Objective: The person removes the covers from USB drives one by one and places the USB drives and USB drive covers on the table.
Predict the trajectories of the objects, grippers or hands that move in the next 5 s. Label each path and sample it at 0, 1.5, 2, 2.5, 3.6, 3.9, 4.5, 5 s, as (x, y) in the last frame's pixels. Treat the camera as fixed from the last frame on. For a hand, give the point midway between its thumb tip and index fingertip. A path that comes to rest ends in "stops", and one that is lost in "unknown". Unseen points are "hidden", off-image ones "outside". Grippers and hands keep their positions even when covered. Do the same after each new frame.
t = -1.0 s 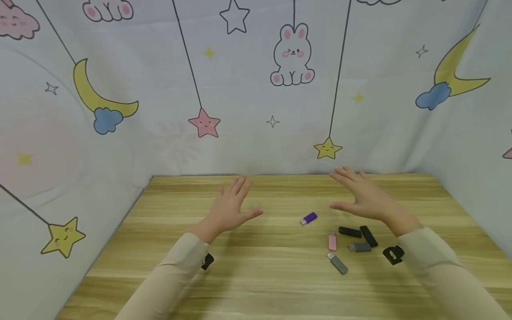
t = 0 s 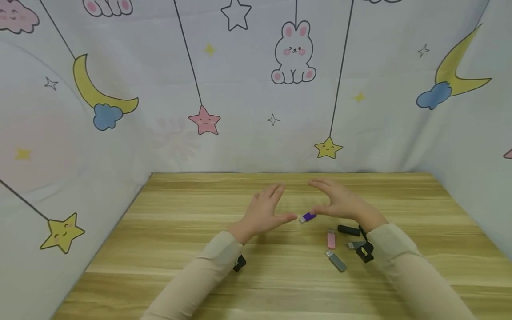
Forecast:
purple USB drive: (309, 216) (309, 216) (309, 216) (308, 215) (308, 216) (306, 217) (298, 216) (293, 228)
clear USB drive cap: (302, 220) (302, 220) (302, 220) (302, 220) (302, 219) (300, 220) (290, 218) (283, 229)
left hand: (285, 198) (298, 209) (298, 215) (298, 217) (297, 222) (295, 221) (286, 219) (282, 230)
right hand: (304, 195) (300, 210) (300, 213) (301, 216) (300, 217) (298, 217) (290, 217) (285, 229)

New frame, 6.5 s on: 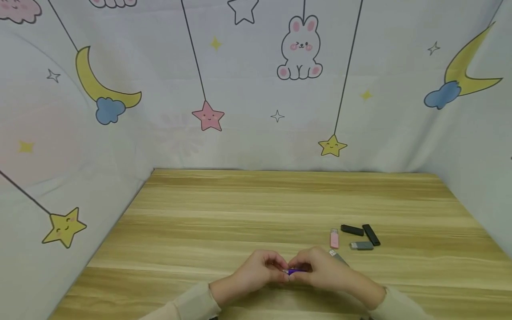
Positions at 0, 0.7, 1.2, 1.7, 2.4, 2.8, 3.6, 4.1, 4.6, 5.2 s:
purple USB drive: (295, 271) (295, 274) (294, 273) (295, 274) (294, 274) (294, 272) (296, 254) (284, 224) (266, 200) (253, 185)
clear USB drive cap: (285, 271) (285, 275) (286, 274) (287, 274) (286, 274) (286, 272) (275, 252) (258, 226) (241, 205) (231, 190)
left hand: (284, 272) (284, 274) (285, 273) (286, 275) (285, 273) (285, 272) (273, 250) (257, 226) (239, 205) (229, 191)
right hand: (282, 273) (283, 277) (282, 275) (283, 278) (284, 277) (283, 275) (285, 255) (277, 226) (260, 203) (248, 186)

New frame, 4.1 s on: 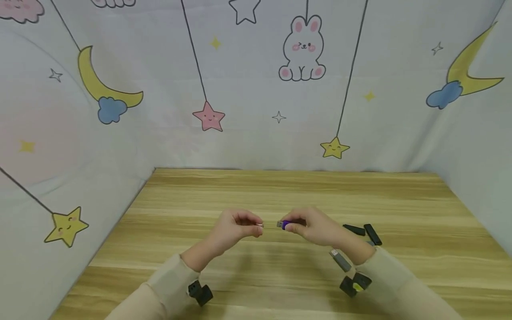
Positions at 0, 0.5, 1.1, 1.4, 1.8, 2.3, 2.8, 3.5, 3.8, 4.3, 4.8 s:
purple USB drive: (286, 224) (268, 201) (255, 185) (250, 184) (244, 187) (243, 193) (241, 200) (238, 203) stops
clear USB drive cap: (260, 226) (242, 205) (232, 190) (226, 187) (226, 185) (225, 190) (226, 196) (227, 200) stops
left hand: (259, 226) (241, 205) (231, 191) (225, 186) (223, 185) (222, 188) (223, 194) (224, 198) stops
right hand: (279, 226) (262, 203) (249, 186) (245, 183) (238, 185) (237, 191) (237, 197) (234, 201) stops

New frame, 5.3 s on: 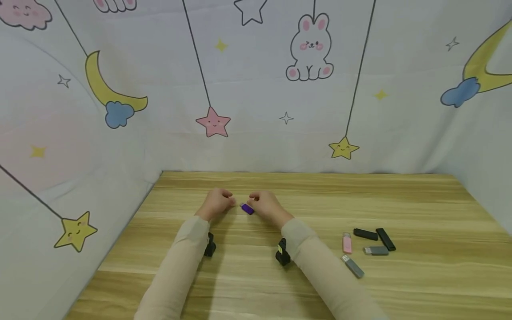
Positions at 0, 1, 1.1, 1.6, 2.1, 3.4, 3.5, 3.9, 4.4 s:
left hand: (230, 196) (258, 184) (264, 186) (298, 207) (323, 236) (338, 255) (337, 255) (338, 256) (338, 261)
right hand: (244, 198) (289, 192) (297, 193) (333, 214) (348, 235) (341, 262) stops

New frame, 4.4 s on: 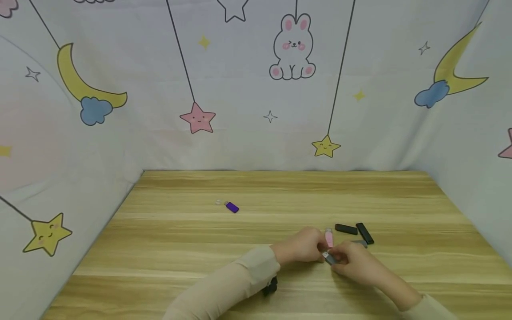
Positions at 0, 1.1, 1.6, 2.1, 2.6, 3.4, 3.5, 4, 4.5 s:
gray USB drive: (331, 260) (326, 259) (320, 262) (317, 265) (316, 267) (314, 268) (312, 267) (311, 251) (307, 233)
clear USB drive cap: (325, 254) (319, 254) (313, 259) (310, 264) (310, 267) (306, 268) (304, 266) (296, 249) (287, 231)
left hand: (320, 255) (315, 256) (310, 259) (308, 267) (306, 268) (301, 267) (299, 265) (292, 248) (284, 232)
right hand: (323, 259) (319, 259) (311, 261) (307, 264) (306, 267) (305, 266) (305, 264) (303, 249) (298, 231)

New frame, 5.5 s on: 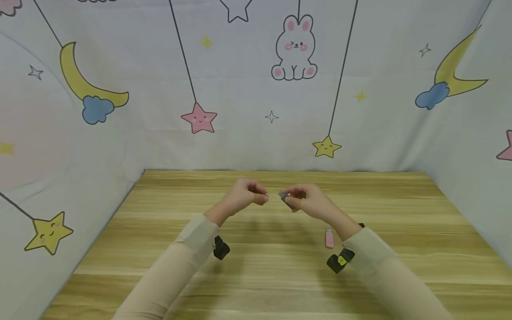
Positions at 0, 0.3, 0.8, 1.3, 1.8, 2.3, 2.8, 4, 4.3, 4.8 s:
gray USB drive: (287, 199) (279, 195) (270, 195) (265, 197) (264, 199) (261, 201) stops
clear USB drive cap: (267, 196) (261, 191) (258, 191) (255, 193) (253, 197) (251, 199) (251, 199) (251, 203) stops
left hand: (263, 196) (257, 192) (253, 190) (251, 191) (248, 198) (248, 199) (248, 199) (249, 203) (249, 203) (248, 196)
right hand: (280, 196) (272, 191) (262, 189) (258, 192) (257, 195) (255, 197) (254, 197) (253, 201) (253, 201) (257, 194)

